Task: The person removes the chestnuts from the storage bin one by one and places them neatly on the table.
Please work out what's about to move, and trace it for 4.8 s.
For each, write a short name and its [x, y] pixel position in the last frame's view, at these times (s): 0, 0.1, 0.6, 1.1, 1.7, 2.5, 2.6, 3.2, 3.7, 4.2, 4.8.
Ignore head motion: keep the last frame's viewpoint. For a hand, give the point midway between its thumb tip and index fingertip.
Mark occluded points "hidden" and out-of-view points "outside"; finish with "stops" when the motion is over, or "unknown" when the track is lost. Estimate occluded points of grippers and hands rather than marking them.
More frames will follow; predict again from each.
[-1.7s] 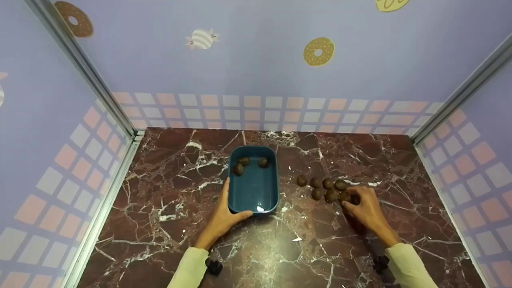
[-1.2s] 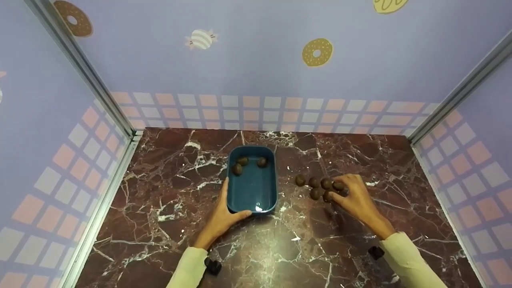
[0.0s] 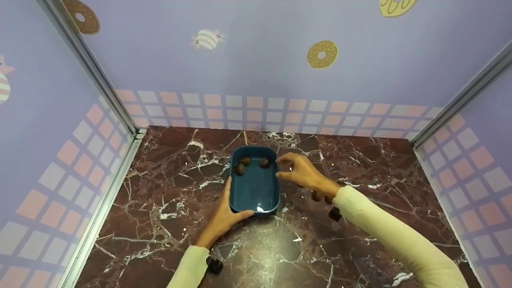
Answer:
brown chestnut: [264, 162] [264, 162] [264, 162] [263, 163] [256, 172] [255, 183] [255, 182] [261, 178] [269, 182] [281, 184] [294, 186]
right hand: [274, 165] [271, 164] [260, 162] [257, 165] [251, 171] [252, 180] [250, 178] [258, 175] [267, 179] [278, 180] [291, 184]

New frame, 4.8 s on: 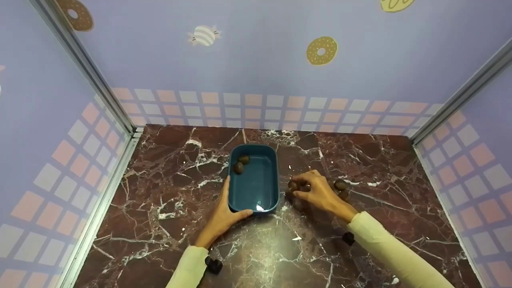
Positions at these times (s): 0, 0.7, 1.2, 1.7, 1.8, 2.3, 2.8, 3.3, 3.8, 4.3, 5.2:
brown chestnut: [294, 185] [302, 188] [303, 191] [304, 190] [303, 191] [303, 191] [303, 191] [303, 191] [303, 191] [303, 191] hidden
right hand: [290, 183] [299, 185] [300, 187] [301, 185] [301, 183] [290, 174] [274, 174] [262, 173] [255, 175] [248, 177] [238, 168]

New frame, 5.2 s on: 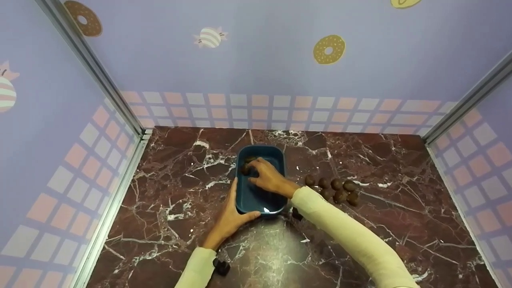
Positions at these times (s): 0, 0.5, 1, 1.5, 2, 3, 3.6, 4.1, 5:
brown chestnut: [246, 170] [246, 170] [245, 177] [251, 179] [262, 175] [289, 180] [304, 193] [315, 202] [316, 205]
right hand: [245, 170] [243, 167] [243, 176] [248, 177] [259, 176] [287, 178] [302, 190] [312, 198] [313, 197]

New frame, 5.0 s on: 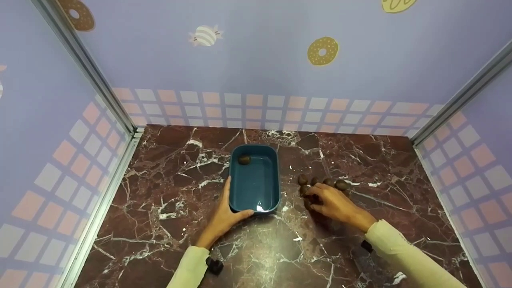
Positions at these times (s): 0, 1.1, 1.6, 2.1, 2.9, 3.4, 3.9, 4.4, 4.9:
brown chestnut: [244, 160] [244, 160] [244, 160] [244, 160] [244, 160] [242, 162] [239, 177] [245, 178] [256, 175]
right hand: [305, 196] [276, 171] [264, 171] [257, 163] [244, 161] [239, 161] [237, 176] [241, 176] [252, 174]

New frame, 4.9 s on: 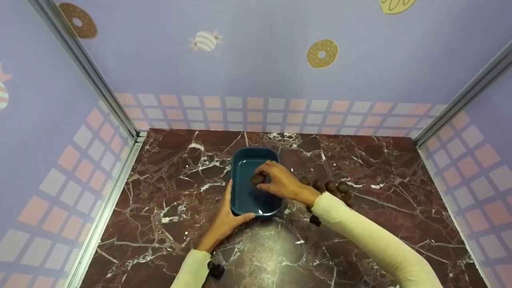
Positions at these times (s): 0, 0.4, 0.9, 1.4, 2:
brown chestnut: [258, 178] [269, 182] [288, 186] [312, 195] [333, 209]
right hand: [253, 177] [265, 179] [282, 184] [308, 193] [328, 205]

